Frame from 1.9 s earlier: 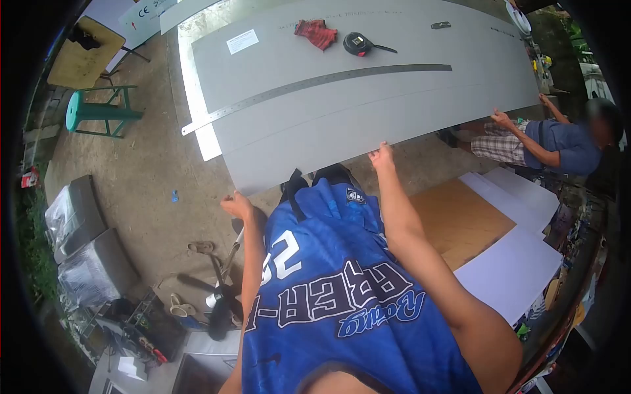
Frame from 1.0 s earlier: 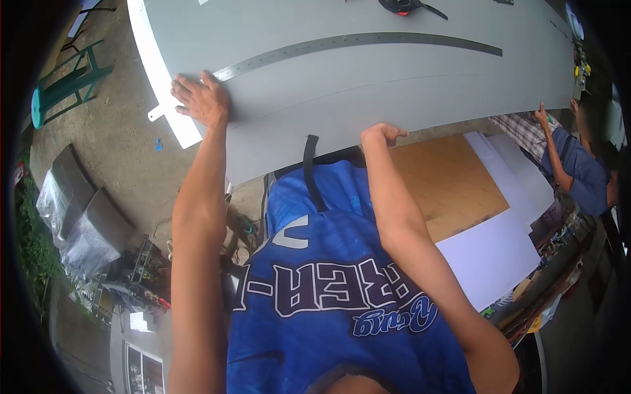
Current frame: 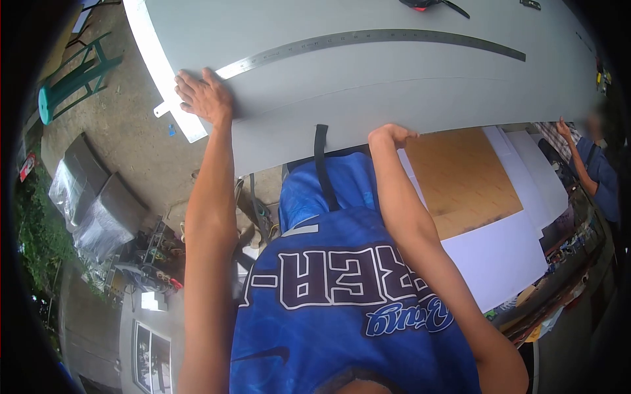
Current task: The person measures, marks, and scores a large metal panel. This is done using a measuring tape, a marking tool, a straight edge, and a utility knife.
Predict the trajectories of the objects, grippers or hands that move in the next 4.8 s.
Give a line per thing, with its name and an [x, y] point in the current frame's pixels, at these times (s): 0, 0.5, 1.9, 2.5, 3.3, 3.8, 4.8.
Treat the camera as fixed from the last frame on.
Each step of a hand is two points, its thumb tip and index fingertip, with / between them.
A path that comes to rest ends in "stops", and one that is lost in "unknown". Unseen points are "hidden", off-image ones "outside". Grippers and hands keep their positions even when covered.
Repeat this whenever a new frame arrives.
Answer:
large gray metal panel: [365, 64] [356, 74] [374, 69] [355, 77] [349, 76] [339, 48] [403, 19]
right hand: [419, 137]/[394, 128] [417, 140]/[394, 130] [419, 137]/[393, 126] [418, 137]/[395, 126] [419, 136]/[398, 126] [391, 79]/[386, 72] [411, 114]/[394, 108]

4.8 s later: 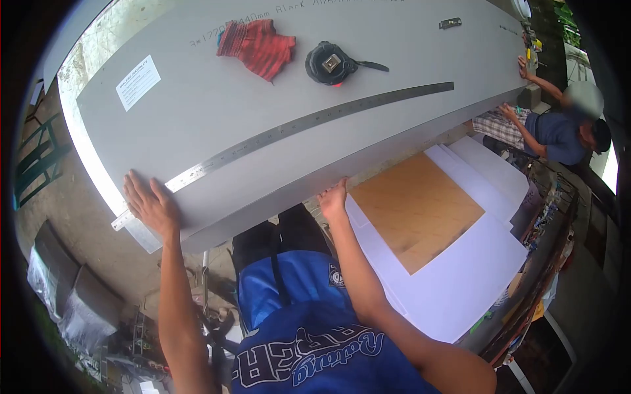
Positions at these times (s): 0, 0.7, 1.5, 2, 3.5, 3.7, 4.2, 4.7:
large gray metal panel: [315, 103] [341, 108] [403, 75] [421, 72] [360, 174] [360, 174] [324, 86] [330, 70]
silver utility knife: [450, 23] [450, 23] [450, 23] [456, 27] [325, 339] [328, 327] [357, 258] [351, 256]
left hand: [152, 180]/[130, 172] [154, 180]/[131, 171] [456, 26]/[450, 15] [448, 31]/[442, 27] [327, 332]/[319, 330] [336, 317]/[318, 321] [368, 257]/[357, 252] [360, 255]/[349, 250]
right hand: [348, 178]/[331, 174] [351, 194]/[325, 184] [360, 181]/[334, 188] [379, 175]/[365, 179] [356, 224]/[356, 215] [358, 225]/[356, 214] outside outside

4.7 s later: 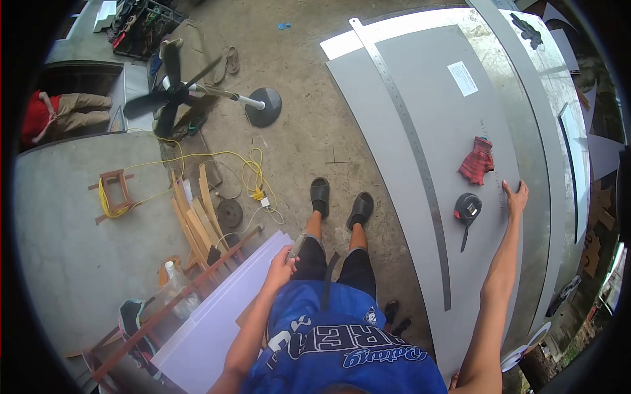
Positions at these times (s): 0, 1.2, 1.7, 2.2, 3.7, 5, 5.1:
large gray metal panel: [449, 212] [426, 174] stops
silver utility knife: [294, 250] [308, 98] [306, 67] [307, 63] [296, 70] [312, 67] [313, 68]
left hand: [293, 260]/[296, 248] [310, 110]/[305, 96] [305, 75]/[303, 67] [304, 72]/[308, 70] [297, 80]/[300, 78] [315, 82]/[316, 74] [316, 84]/[317, 75]
right hand: [504, 180]/[522, 179] [379, 100]/[391, 81] [378, 99]/[390, 80] unknown

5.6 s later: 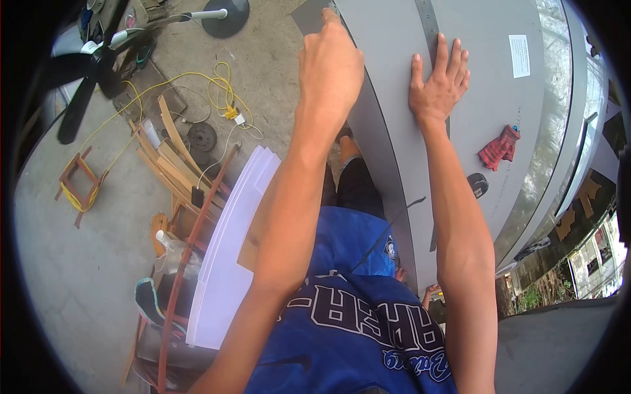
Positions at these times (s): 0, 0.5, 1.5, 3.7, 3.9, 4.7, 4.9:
silver utility knife: [334, 16] [342, 30] [358, 62] hidden hidden [404, 216] [405, 217]
left hand: [340, 51]/[331, 19] [345, 67]/[336, 35] [359, 99]/[351, 65] unknown

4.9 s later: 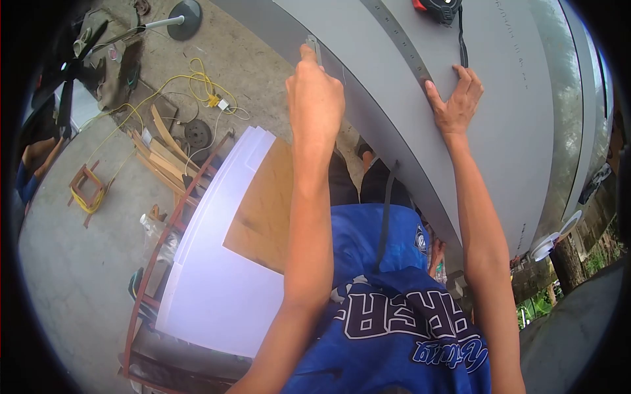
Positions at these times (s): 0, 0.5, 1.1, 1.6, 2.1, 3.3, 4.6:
silver utility knife: [314, 51] [315, 53] [312, 55] [305, 66] [303, 68] [198, 10] outside
left hand: [319, 76]/[307, 56] [317, 73]/[303, 51] [314, 72]/[296, 48] [309, 83]/[291, 59] [305, 84]/[291, 59] [198, 19]/[192, 4] outside
right hand: [425, 82]/[455, 67] [438, 88]/[464, 72] [542, 114]/[557, 124] [537, 116]/[554, 123] [471, 112]/[500, 102] [365, 64]/[375, 31] [370, 64]/[377, 33]

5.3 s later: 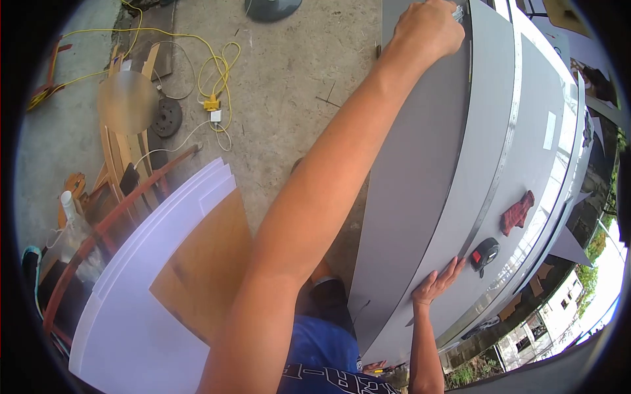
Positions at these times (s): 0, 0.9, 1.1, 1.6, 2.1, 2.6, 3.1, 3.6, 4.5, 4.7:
silver utility knife: [456, 15] [450, 155] [443, 185] [433, 237] [426, 260] [416, 289] [410, 296] [407, 300] [404, 306] [404, 307]
left hand: [449, 18]/[451, 16] [435, 171]/[442, 155] [429, 206]/[436, 190] [414, 258]/[421, 235] [406, 285]/[415, 258] [404, 306]/[408, 285] [403, 310]/[403, 292] [400, 315]/[400, 298] [390, 326]/[398, 305] [394, 327]/[396, 308]

